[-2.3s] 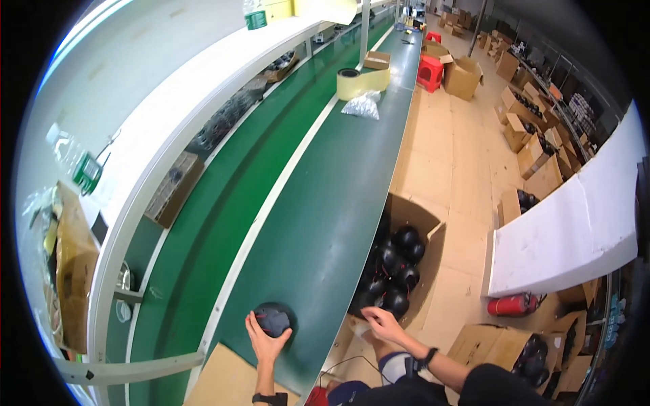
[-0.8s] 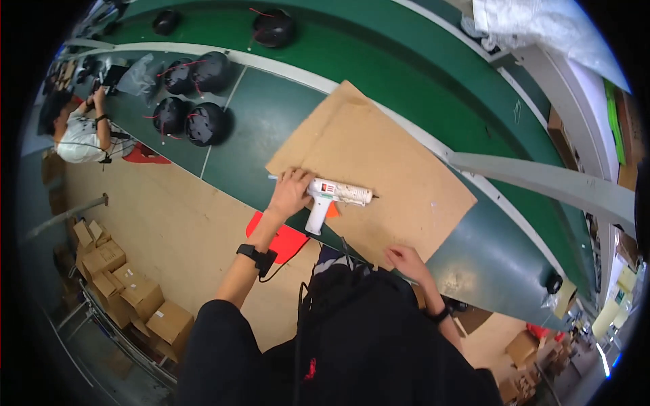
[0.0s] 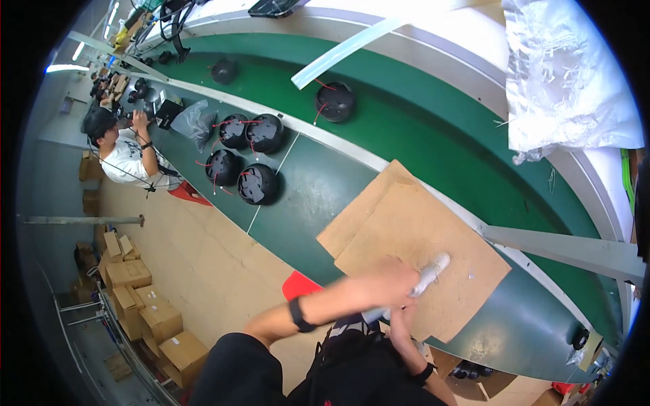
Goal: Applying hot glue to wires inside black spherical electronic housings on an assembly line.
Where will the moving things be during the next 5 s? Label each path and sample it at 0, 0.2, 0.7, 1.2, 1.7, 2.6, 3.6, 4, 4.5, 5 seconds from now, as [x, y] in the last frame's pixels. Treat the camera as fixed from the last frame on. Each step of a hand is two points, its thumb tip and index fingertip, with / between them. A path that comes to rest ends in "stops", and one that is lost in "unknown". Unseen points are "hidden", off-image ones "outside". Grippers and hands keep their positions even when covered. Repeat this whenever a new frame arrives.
white hot glue gun: [425, 279] [442, 268] [481, 315] [472, 325] [441, 342] [435, 350] [436, 349] [436, 350] [437, 354] [438, 356]
black spherical housing: [335, 103] [335, 103] [361, 118] [423, 292] stops
left hand: [408, 296]/[400, 287] [355, 145]/[345, 126] [367, 138]/[348, 96] [406, 285]/[411, 264] [436, 278]/[440, 274] [442, 276]/[440, 272] [411, 294]/[421, 290] [422, 279]/[431, 277] [410, 283]/[410, 278] [395, 315]/[408, 305]
right hand: [392, 298]/[400, 289] [424, 292]/[429, 285] [460, 336]/[471, 321] [455, 338]/[462, 325] [430, 349]/[433, 341] [416, 358]/[429, 347] [415, 361]/[427, 347] [415, 362]/[426, 349] [413, 360]/[427, 349] [418, 362]/[439, 349]

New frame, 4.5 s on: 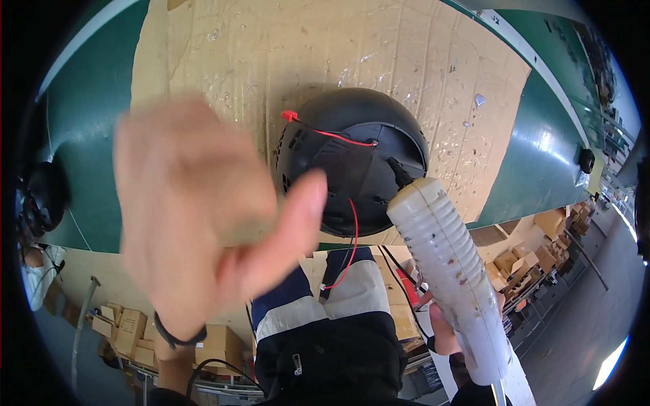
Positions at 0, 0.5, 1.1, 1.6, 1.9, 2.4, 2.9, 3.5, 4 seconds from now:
white hot glue gun: [454, 276] [458, 277] [462, 289] [465, 290] [466, 293] [465, 293] [447, 292] [451, 292] [431, 288]
left hand: [296, 181]/[266, 177] [325, 254]/[339, 228] [327, 265]/[334, 245] [326, 269]/[334, 246] [314, 231]/[322, 219] [325, 187]/[340, 166] [308, 158]/[310, 136] [308, 146]/[309, 126] [302, 141]/[306, 116]
right hand: [415, 304]/[430, 270] [424, 302]/[452, 260] [430, 329]/[450, 287] [431, 329]/[455, 288] [433, 326]/[458, 288] [436, 316]/[468, 289] [417, 306]/[428, 292] [425, 296]/[438, 285] [405, 306]/[414, 288]

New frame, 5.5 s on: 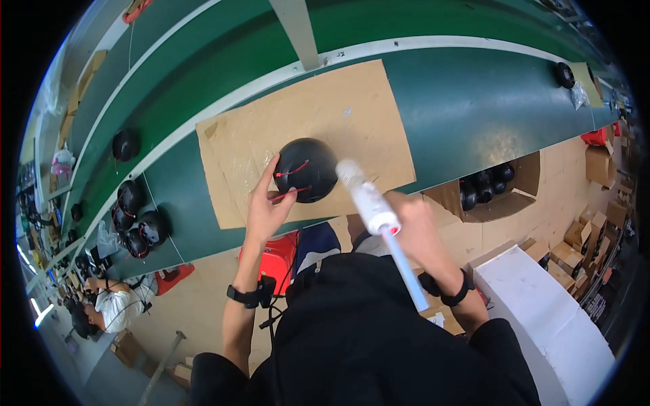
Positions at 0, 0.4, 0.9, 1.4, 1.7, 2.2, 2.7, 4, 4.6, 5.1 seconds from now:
white hot glue gun: [370, 201] [456, 196] [453, 245] [446, 216] [441, 228] [446, 277] [484, 312] [409, 240] [422, 217] [380, 188]
black spherical housing: [306, 171] [321, 144] [482, 81] [545, 86] stops
black spherical housing: [125, 145] [125, 145] [125, 145] [125, 145] [125, 145] [125, 145] [125, 145] [162, 114] [249, 165] [249, 165]
brown cardboard sheet: [308, 140] [308, 140] [308, 140] [308, 140] [290, 163] [290, 162] [291, 151] [286, 154] stops
left hand: [290, 191]/[276, 156] [299, 156]/[290, 131] [466, 98]/[455, 70] [197, 174]/[202, 161] [185, 179]/[175, 167] [235, 228]/[220, 236] [227, 220]/[220, 224] [182, 123]/[154, 108] [288, 276]/[300, 241] [260, 304]/[278, 281]
right hand: [387, 227]/[392, 215] [439, 210]/[437, 195] [437, 248]/[441, 236] [435, 232]/[436, 226] [428, 243]/[430, 235] [428, 287]/[432, 281] [471, 321]/[476, 315] [394, 256]/[397, 247] [407, 233]/[410, 219] [372, 213]/[370, 196]

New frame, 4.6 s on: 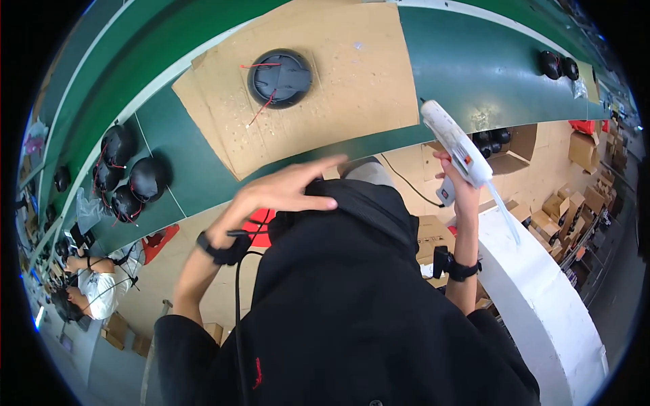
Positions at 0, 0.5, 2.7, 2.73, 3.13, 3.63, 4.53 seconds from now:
white hot glue gun: [456, 145] [422, 112] [365, 99] [365, 99] [369, 100] [377, 102] [390, 110]
left hand: [324, 201]/[333, 163] [285, 242]/[305, 212] [273, 41]/[276, 43] [273, 41]/[276, 43] [266, 61]/[270, 55] [258, 67]/[266, 60] [264, 61]/[269, 55]
right hand: [443, 160]/[444, 147] [414, 135]/[412, 119] [360, 119]/[358, 104] [360, 119]/[359, 104] [364, 118]/[364, 103] [374, 127]/[370, 108] [366, 131]/[375, 115]

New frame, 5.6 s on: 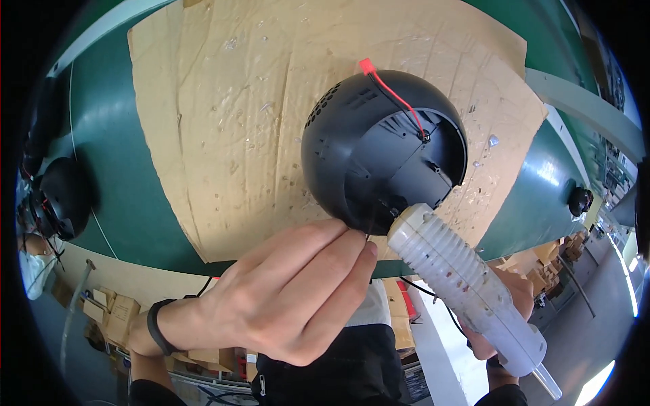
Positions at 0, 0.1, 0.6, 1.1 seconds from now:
left hand: [339, 270]/[350, 245] [338, 270]/[353, 245] [336, 270]/[352, 248] [329, 177]/[382, 155]

